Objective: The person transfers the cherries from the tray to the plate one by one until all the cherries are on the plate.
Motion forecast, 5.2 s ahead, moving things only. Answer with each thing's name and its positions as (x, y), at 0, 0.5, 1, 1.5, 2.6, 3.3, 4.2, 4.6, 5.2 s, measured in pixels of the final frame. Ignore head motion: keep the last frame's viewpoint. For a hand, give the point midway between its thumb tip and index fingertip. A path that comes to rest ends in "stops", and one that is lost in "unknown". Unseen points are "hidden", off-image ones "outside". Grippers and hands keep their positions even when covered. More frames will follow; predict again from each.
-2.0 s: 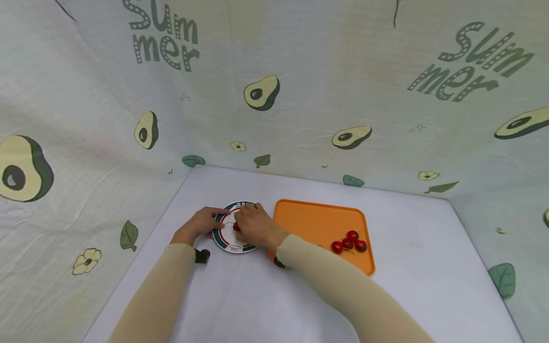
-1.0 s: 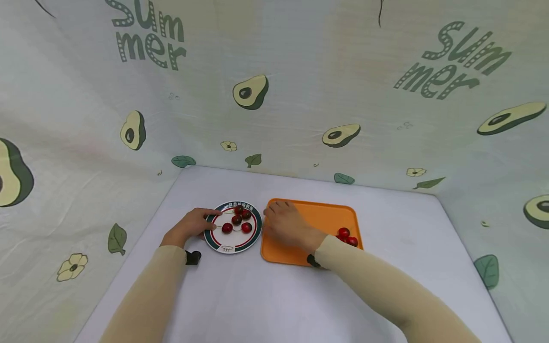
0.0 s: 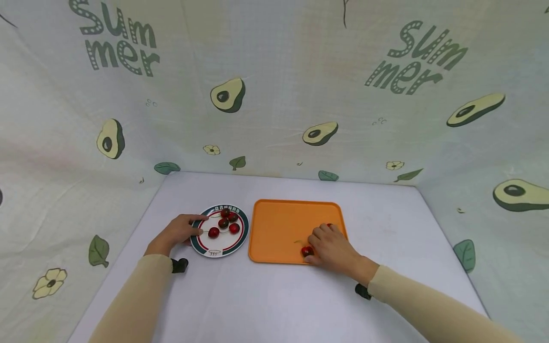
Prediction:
red cherry: (306, 252) (300, 243) (296, 236) (287, 224) (248, 222) (236, 224) stops
right hand: (311, 255) (303, 248) (297, 240) (289, 226) (250, 224) (236, 225) (310, 225) (321, 243) (319, 244)

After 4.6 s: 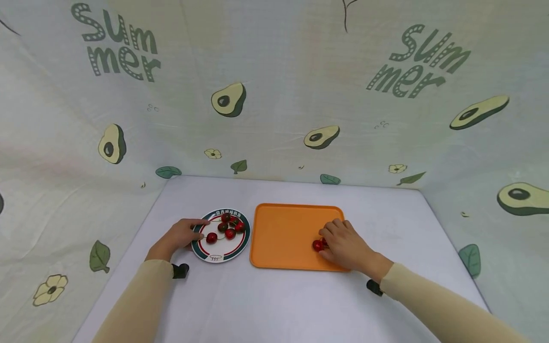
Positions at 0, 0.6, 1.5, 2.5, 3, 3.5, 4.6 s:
red cherry: (317, 245) (316, 244) (290, 221) (244, 228) (229, 238) (224, 241) (226, 246)
right hand: (323, 247) (321, 249) (294, 225) (247, 231) (231, 240) (223, 241) (315, 230)

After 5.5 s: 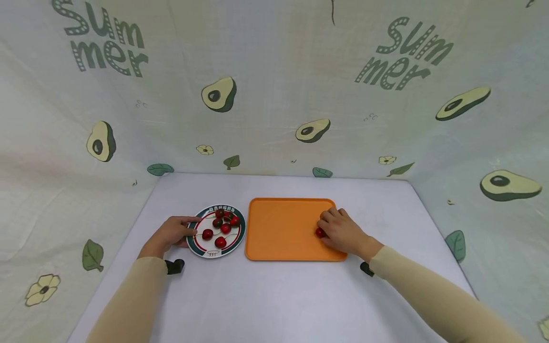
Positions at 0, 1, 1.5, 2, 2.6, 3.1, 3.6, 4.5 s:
red cherry: (320, 232) (294, 215) (272, 215) (245, 224) (228, 228) (234, 226) stops
right hand: (323, 235) (296, 217) (275, 218) (245, 227) (228, 228) (254, 224) (320, 218) (322, 227)

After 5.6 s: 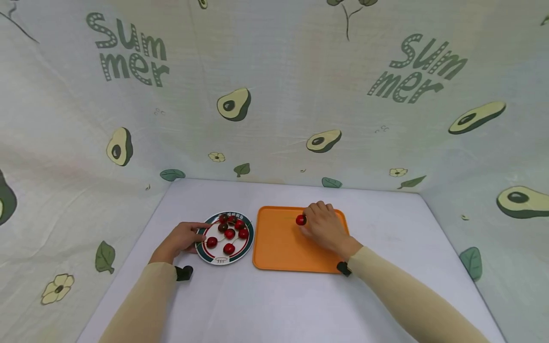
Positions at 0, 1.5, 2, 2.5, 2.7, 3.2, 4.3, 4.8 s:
red cherry: (301, 219) (246, 237) (242, 242) stops
red cherry: (341, 244) (341, 244) (341, 244) (341, 244) (341, 244) (341, 244) (340, 240) (319, 232)
right hand: (305, 223) (249, 240) (245, 244) (261, 239) (286, 234) (343, 238) (347, 245) (324, 235)

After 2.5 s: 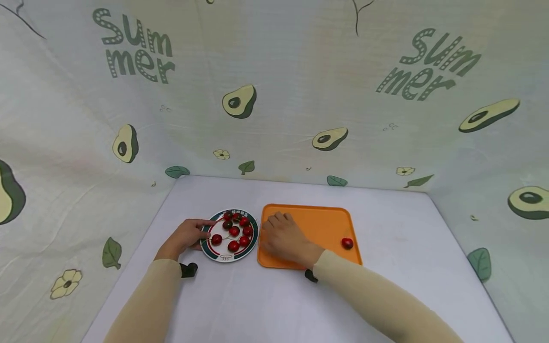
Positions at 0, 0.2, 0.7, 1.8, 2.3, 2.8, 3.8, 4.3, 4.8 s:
red cherry: (347, 243) (347, 243) (347, 243) (346, 240) (325, 232) (299, 221) (234, 228) (225, 234) (223, 237)
right hand: (266, 237) (291, 233) (349, 238) (353, 245) (330, 235) (304, 223) (238, 226) (227, 234) (227, 236)

